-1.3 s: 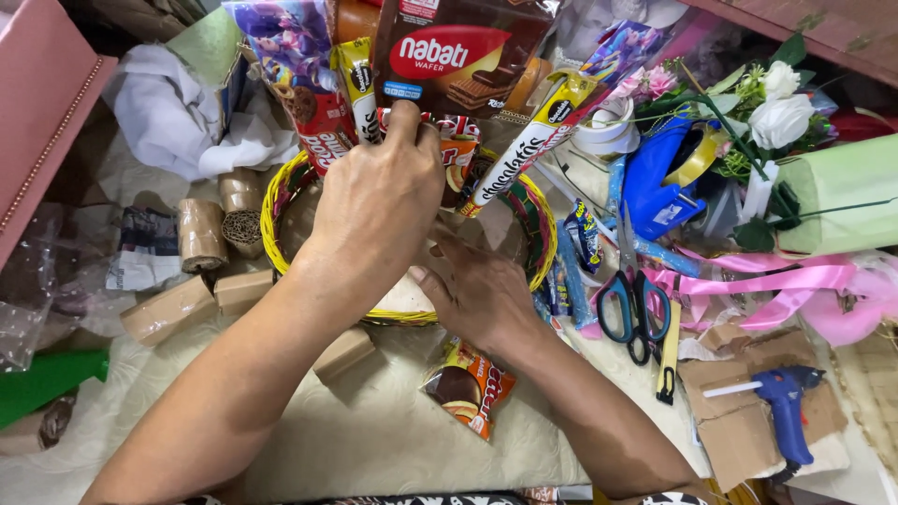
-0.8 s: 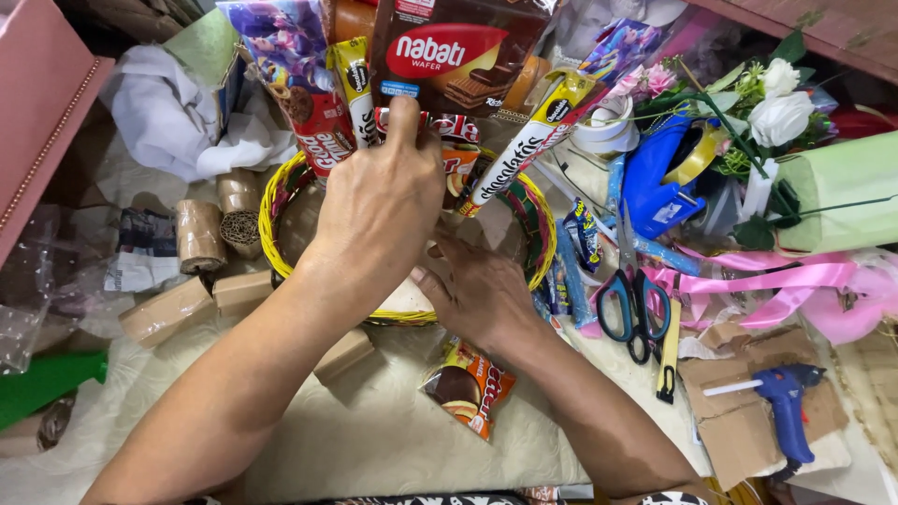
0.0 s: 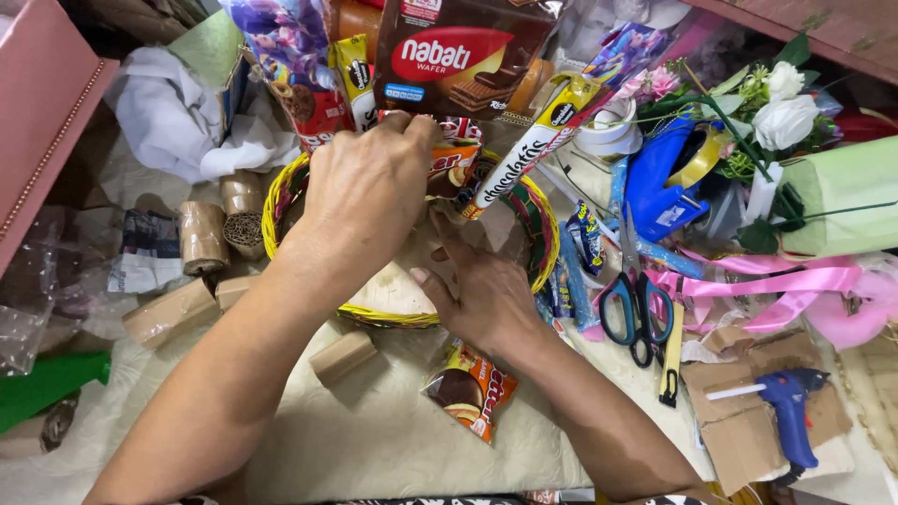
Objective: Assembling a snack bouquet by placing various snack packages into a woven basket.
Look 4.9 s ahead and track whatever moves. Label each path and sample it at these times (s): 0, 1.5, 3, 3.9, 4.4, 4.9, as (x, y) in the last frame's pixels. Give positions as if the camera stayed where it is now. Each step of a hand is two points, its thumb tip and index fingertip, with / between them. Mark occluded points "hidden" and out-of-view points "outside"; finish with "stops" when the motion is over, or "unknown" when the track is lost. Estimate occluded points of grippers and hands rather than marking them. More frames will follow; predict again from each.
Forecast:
orange Better biscuit packet: (448, 170) (454, 165) (467, 168) stops
left hand: (406, 153)/(410, 150) (404, 159)/(420, 157) (418, 158)/(439, 163) (420, 158)/(440, 152) (420, 163)/(434, 148) (424, 169)/(434, 153)
right hand: (418, 271)/(436, 206) (418, 268)/(434, 211) (417, 266)/(430, 215) (417, 266)/(431, 221) (414, 267)/(430, 238) (420, 269)/(431, 242)

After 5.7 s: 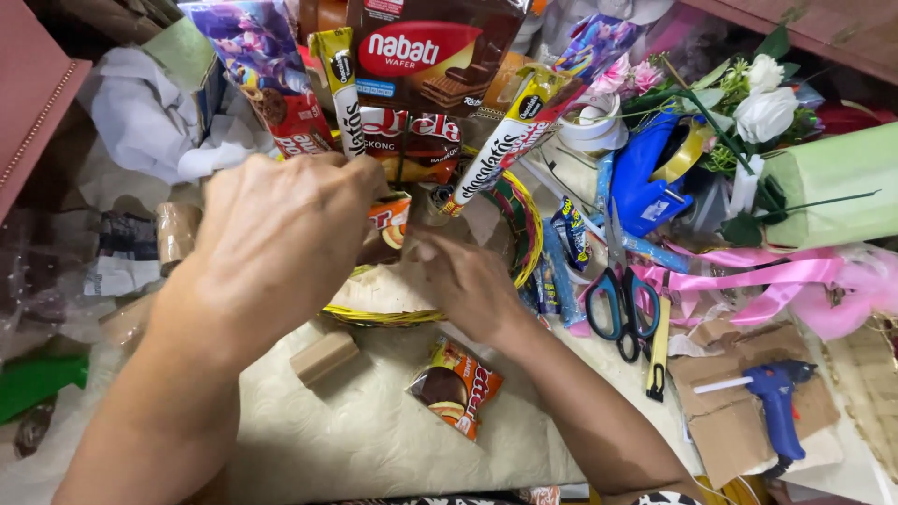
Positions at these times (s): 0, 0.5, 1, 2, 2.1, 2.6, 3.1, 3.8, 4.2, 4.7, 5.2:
orange Better biscuit packet: (389, 224) (424, 235) (404, 236) (402, 212) (399, 211) (394, 201) (393, 200) (390, 192) (391, 193) (391, 193) (397, 213)
left hand: (341, 202)/(345, 209) (413, 232)/(409, 188) (383, 238)/(386, 200) (380, 231)/(371, 199) (375, 233)/(367, 204) (409, 270)/(392, 263) (417, 271)/(405, 232) (409, 267)/(398, 225) (407, 268)/(398, 229) (409, 269)/(398, 231) (410, 273)/(399, 240)
right hand: (424, 249)/(405, 226) (419, 259)/(414, 238) (418, 255)/(424, 236) (438, 204)/(436, 195) (432, 203)/(430, 193) (434, 189)/(432, 181) (421, 191)/(427, 161) (412, 203)/(419, 163) (410, 204)/(421, 164) (410, 207)/(423, 173) (425, 231)/(430, 202)

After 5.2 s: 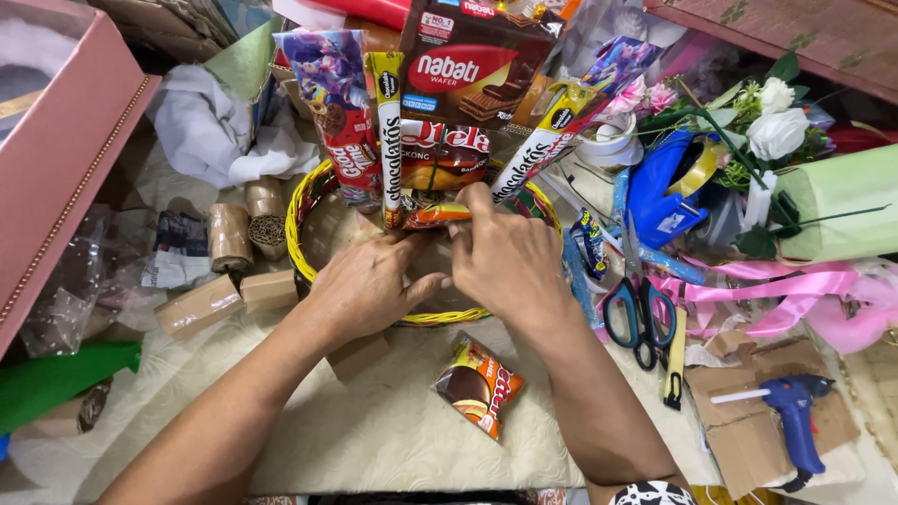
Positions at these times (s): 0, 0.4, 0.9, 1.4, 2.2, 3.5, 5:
orange Better biscuit packet: (438, 216) (515, 215) (527, 332) (516, 334) (494, 374) (491, 342) (491, 342)
brown Nabati wafer pack: (471, 70) (471, 70) (471, 70) (471, 70) (471, 70) (477, 89) (476, 96)
left hand: (444, 274)/(432, 244) (441, 274)/(427, 263) (435, 272)/(423, 264) (426, 262)/(409, 280) (419, 267)/(409, 275) (400, 136)/(419, 129) (401, 134)/(426, 117)
right hand: (460, 234)/(466, 207) (542, 242)/(549, 210) (567, 331)/(563, 316) (553, 327)/(550, 318) (515, 344)/(527, 348) (498, 85)/(538, 63) (498, 100)/(534, 83)

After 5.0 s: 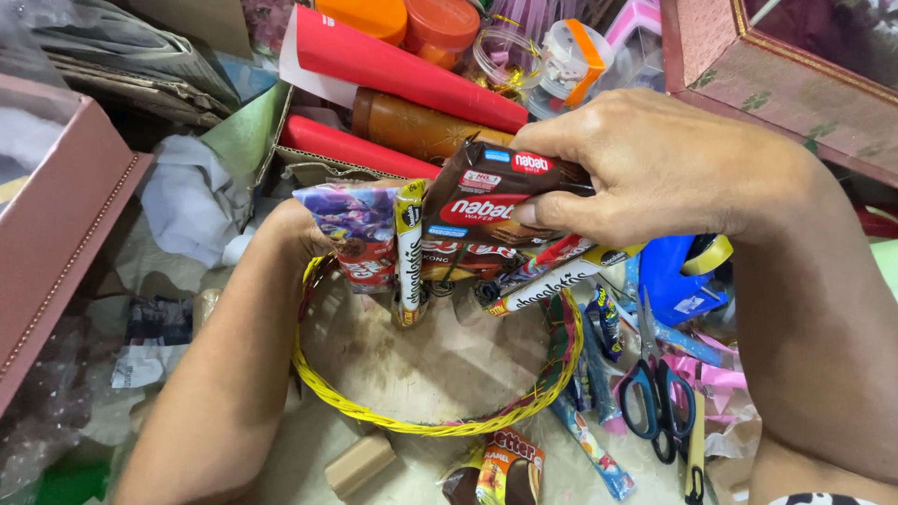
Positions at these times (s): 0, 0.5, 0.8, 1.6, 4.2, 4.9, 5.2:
brown Nabati wafer pack: (500, 199) (501, 205) (501, 207) (509, 200) (878, 373) (747, 308) (748, 297)
yellow woven basket with snacks: (436, 331) (436, 331) (436, 331) (436, 331) (412, 354) (374, 369) (378, 364)
left hand: (411, 218)/(437, 195) (370, 228)/(389, 212) (368, 239)/(385, 224) (357, 246)/(371, 234) (345, 481)/(361, 469) (286, 414)/(242, 341) (273, 401)/(256, 299)
right hand: (529, 216)/(568, 200) (543, 215)/(572, 203) (540, 218)/(564, 207) (534, 216)/(553, 193) outside/(843, 379) (780, 341)/(766, 322) (780, 326)/(759, 304)

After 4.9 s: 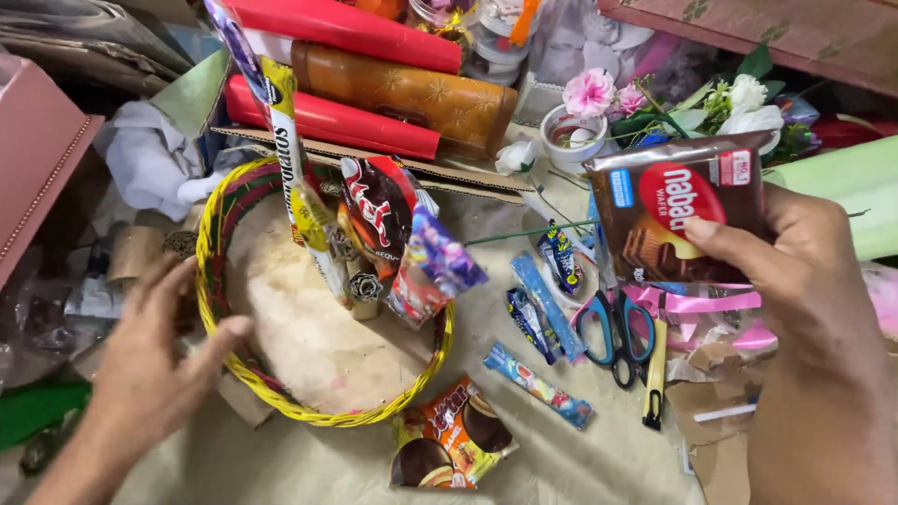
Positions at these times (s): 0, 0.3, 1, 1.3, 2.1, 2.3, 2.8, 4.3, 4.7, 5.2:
brown Nabati wafer pack: (679, 208) (676, 194) (641, 190) (657, 194) (608, 282) (605, 280) (619, 248) (525, 119) (502, 117) (514, 126)
yellow woven basket with snacks: (324, 288) (334, 288) (320, 250) stops
left hand: (241, 323)/(203, 265) (235, 317)/(217, 231) (232, 205)/(253, 177) (233, 196)/(239, 181) (510, 321)/(504, 297) (507, 316)/(506, 310) (514, 314)/(521, 312) (336, 178)/(356, 161) (352, 205)/(381, 186) (334, 206)/(362, 183)
right hand: (691, 224)/(684, 212) (683, 205)/(672, 191) (651, 201)/(644, 189) (664, 208)/(661, 205) (625, 297)/(616, 283) (621, 295)/(611, 282) (574, 320)/(580, 311) (470, 193)/(443, 179) (471, 208)/(439, 181) (454, 191)/(438, 193)

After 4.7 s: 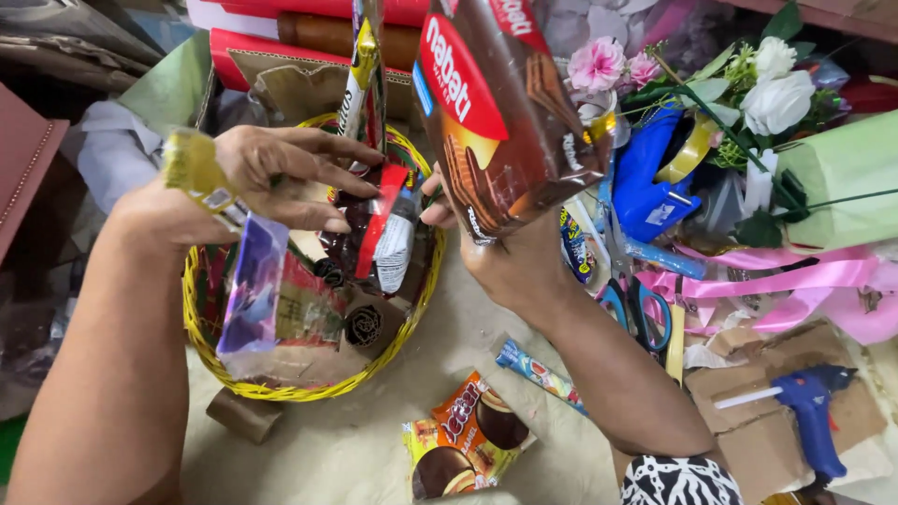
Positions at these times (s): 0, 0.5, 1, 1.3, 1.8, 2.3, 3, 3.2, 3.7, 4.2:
brown Nabati wafer pack: (505, 112) (519, 121) (497, 132) (463, 136) (495, 136) (574, 142) (525, 139) (450, 142) (485, 140) (458, 141)
left hand: (344, 220)/(374, 196) (325, 221)/(353, 192) (315, 217)/(346, 192) (317, 219)/(345, 188) (320, 231)/(347, 186) (321, 231)/(347, 189) (321, 229)/(348, 187) (320, 223)/(347, 189) stops
right hand: (474, 214)/(437, 187) (455, 197)/(437, 198) (466, 233)/(432, 209) (455, 242)/(423, 215) (469, 242)/(430, 215) (479, 196)/(458, 213) (472, 222)/(439, 212) (430, 244)/(421, 219) (454, 263)/(431, 207) (447, 250)/(420, 218)

